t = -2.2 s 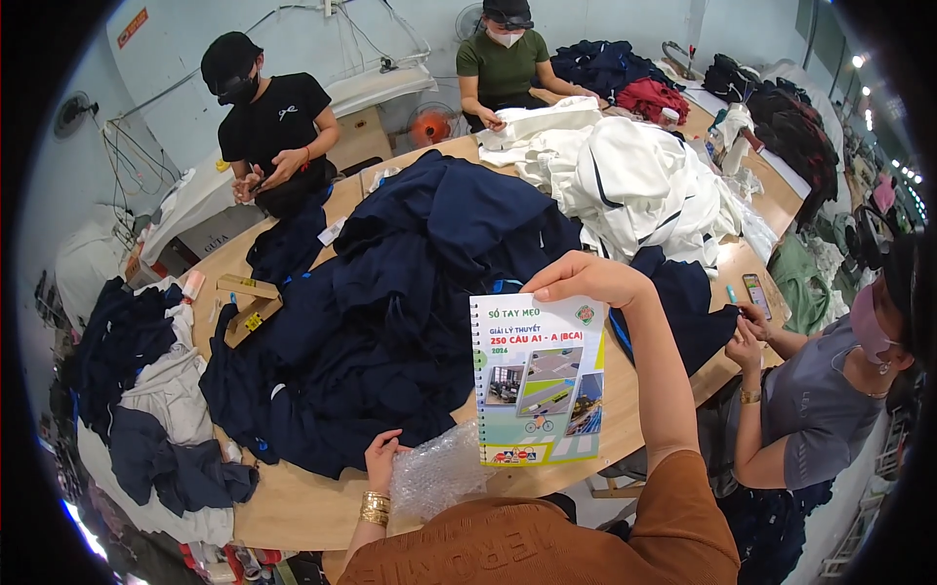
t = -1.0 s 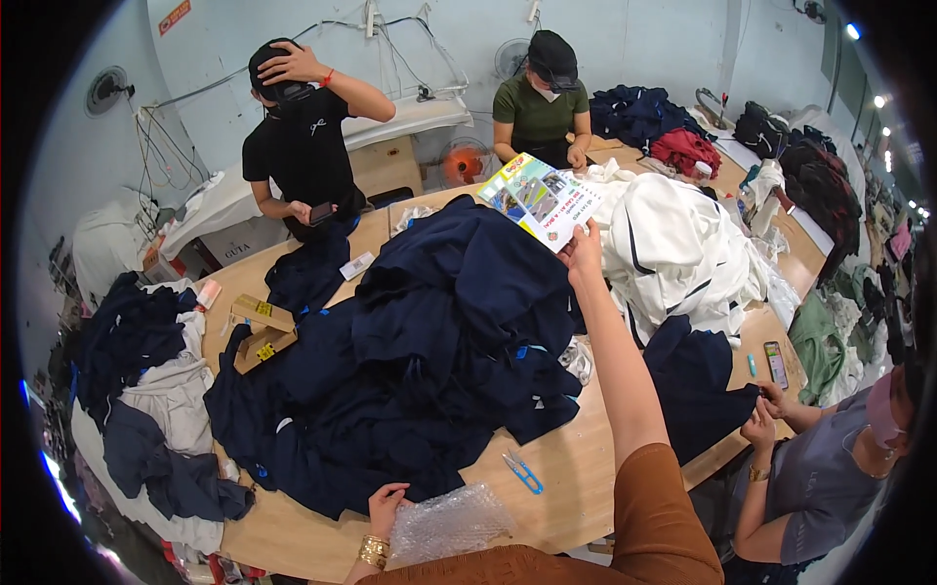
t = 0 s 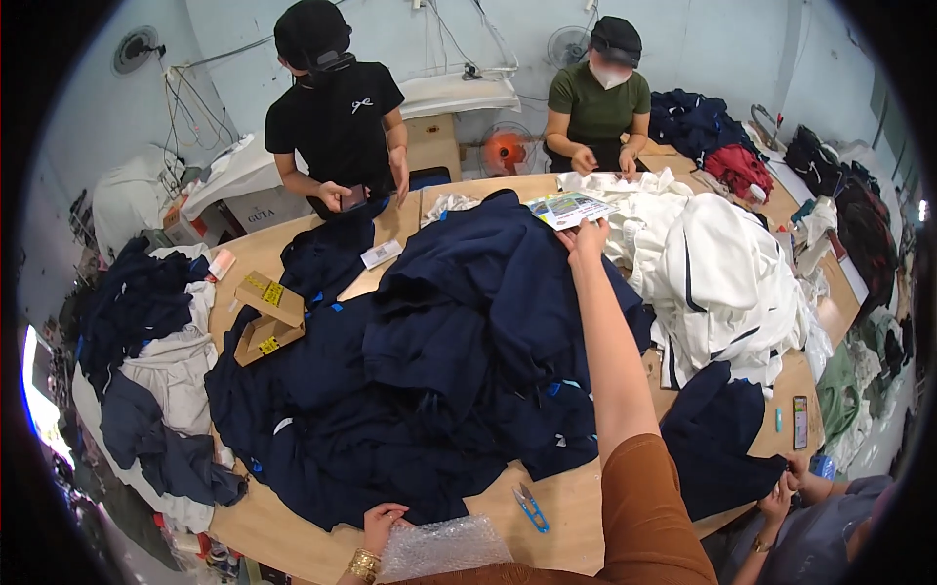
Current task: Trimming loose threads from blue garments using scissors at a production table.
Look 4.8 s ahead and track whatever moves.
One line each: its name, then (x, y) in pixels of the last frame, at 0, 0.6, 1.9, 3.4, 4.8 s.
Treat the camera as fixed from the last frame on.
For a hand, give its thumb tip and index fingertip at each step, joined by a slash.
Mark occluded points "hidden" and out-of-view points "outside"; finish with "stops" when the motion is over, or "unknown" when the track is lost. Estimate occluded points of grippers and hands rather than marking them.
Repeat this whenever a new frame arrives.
colorful spiral-bound booklet: (570, 211) (557, 215) (507, 176) stops
clear bubble wrap: (442, 547) (442, 547) (526, 529) outside outside
left hand: (397, 512)/(404, 510) (401, 515)/(409, 512) (497, 524)/(484, 523) outside unknown
right hand: (578, 217)/(590, 212) (554, 232)/(576, 231) (568, 561)/(579, 558) outside unknown

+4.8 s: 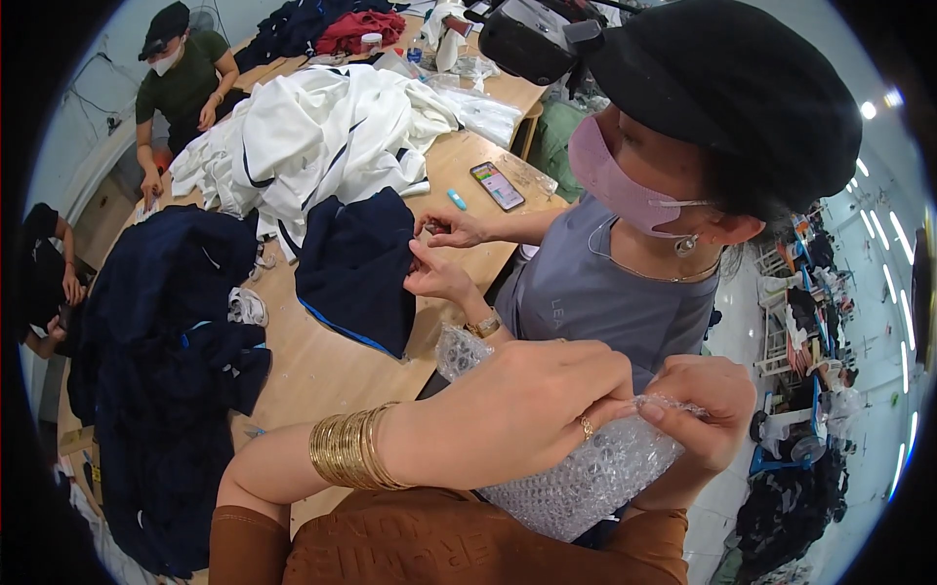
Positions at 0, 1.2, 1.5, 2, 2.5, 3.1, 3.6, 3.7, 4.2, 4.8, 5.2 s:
clear bubble wrap: (571, 461) (512, 455) (397, 481) (303, 533) outside outside outside outside (284, 580) stops
left hand: (622, 409)/(614, 397) (513, 397)/(505, 381) (369, 450)/(363, 437) (261, 528)/(251, 522) outside/(233, 583) outside (227, 584)/(221, 578) (234, 584)/(229, 578) (246, 581)/(242, 578) stops
right hand: (640, 411)/(644, 399) (551, 400)/(556, 382) (397, 442)/(402, 426) (270, 527)/(271, 513) outside/(241, 579) outside outside/(225, 578) (232, 584)/(231, 577) (248, 579)/(249, 574) stops

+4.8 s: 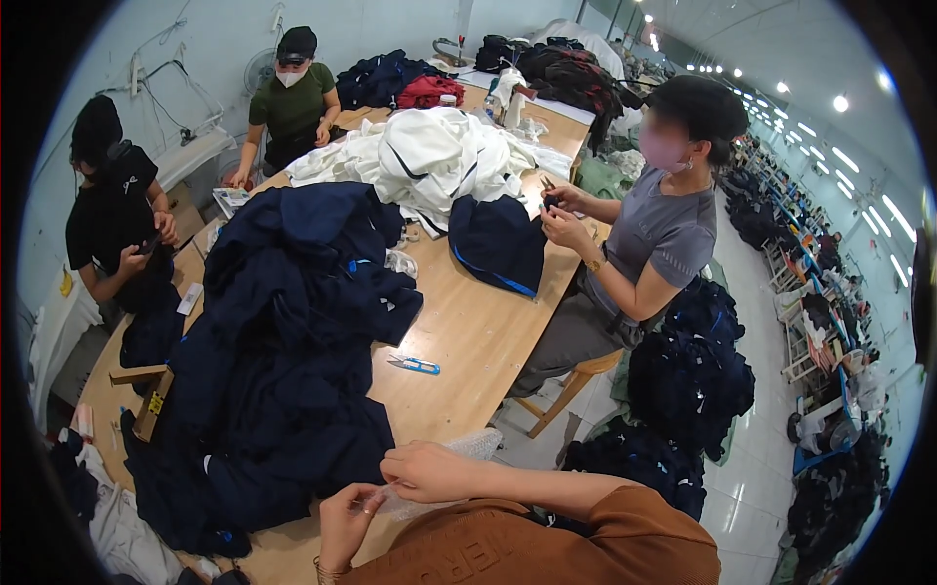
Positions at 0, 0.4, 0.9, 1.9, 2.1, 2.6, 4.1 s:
clear bubble wrap: (436, 480) (439, 480) (436, 474) (444, 467) (442, 468) (442, 464) (445, 450)

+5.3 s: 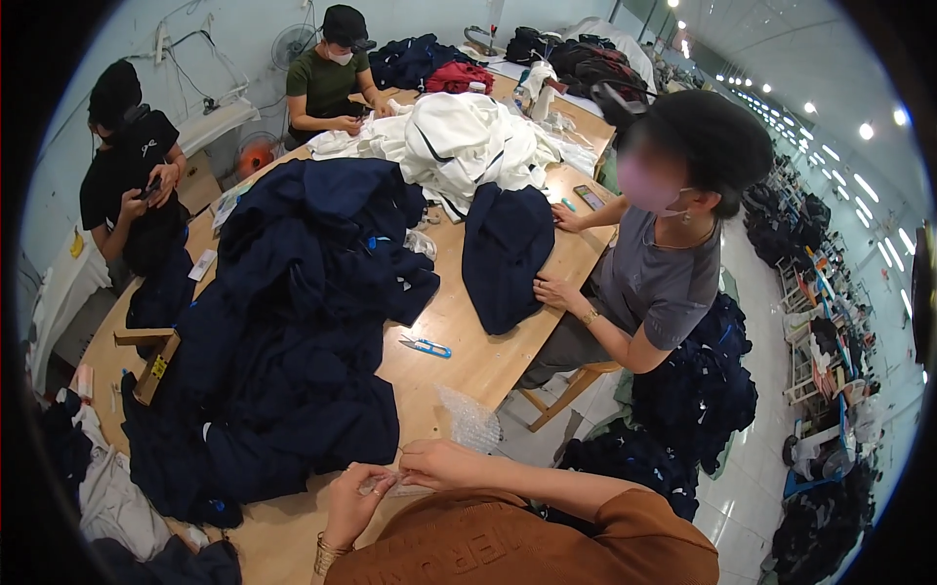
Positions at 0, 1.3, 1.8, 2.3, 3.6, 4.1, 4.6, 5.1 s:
clear bubble wrap: (463, 433) (460, 425) (462, 428) (461, 429) (478, 432) (404, 494) stops

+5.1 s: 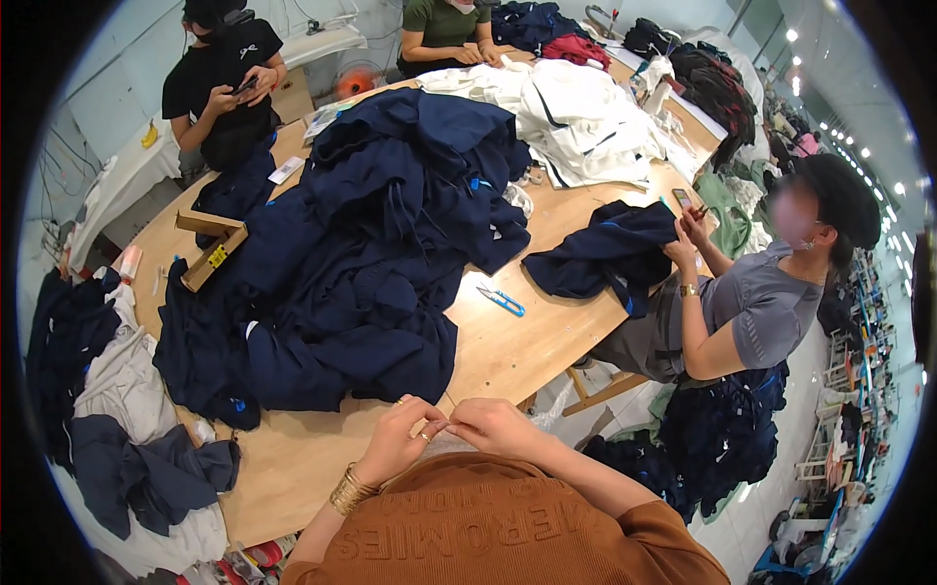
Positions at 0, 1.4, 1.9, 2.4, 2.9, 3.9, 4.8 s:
clear bubble wrap: (445, 440) (445, 444) (449, 445) (448, 445) (452, 449) (507, 425) (528, 406)
left hand: (444, 425)/(438, 421) (442, 431)/(438, 427) (445, 429)/(440, 422) (444, 429)/(440, 421) (448, 438)/(445, 429) (504, 416)/(499, 405) (524, 396)/(515, 387)
right hand: (452, 430)/(461, 425) (454, 432)/(462, 426) (452, 433)/(462, 428) (455, 431)/(463, 427) (459, 437)/(465, 433) (514, 407)/(517, 401) (532, 389)/(530, 380)

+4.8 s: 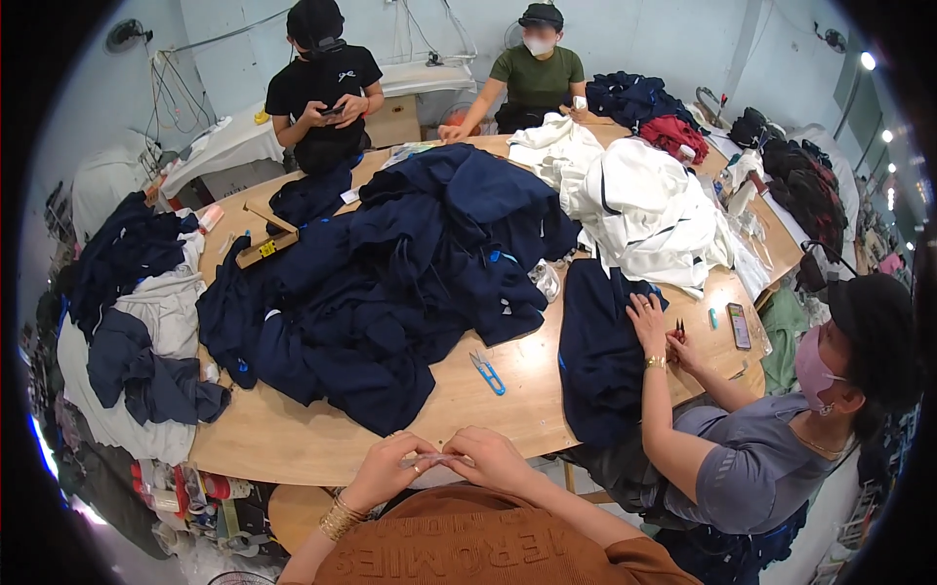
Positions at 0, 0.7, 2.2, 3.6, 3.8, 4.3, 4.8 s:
clear bubble wrap: (436, 472) (415, 459) (407, 457) (392, 459) (373, 456) (311, 434) (292, 426)
left hand: (435, 461)/(432, 451) (412, 451)/(409, 442) (396, 444)/(395, 438) (372, 436)/(369, 433) (351, 433)/(353, 430) (286, 397)/(290, 400) (265, 394)/(271, 395)
right hand: (447, 460)/(452, 451) (425, 450)/(431, 442) (415, 443)/(420, 437) (391, 439)/(396, 434) (373, 431)/(375, 427) (310, 404)/(318, 399) (284, 393)/(293, 395)

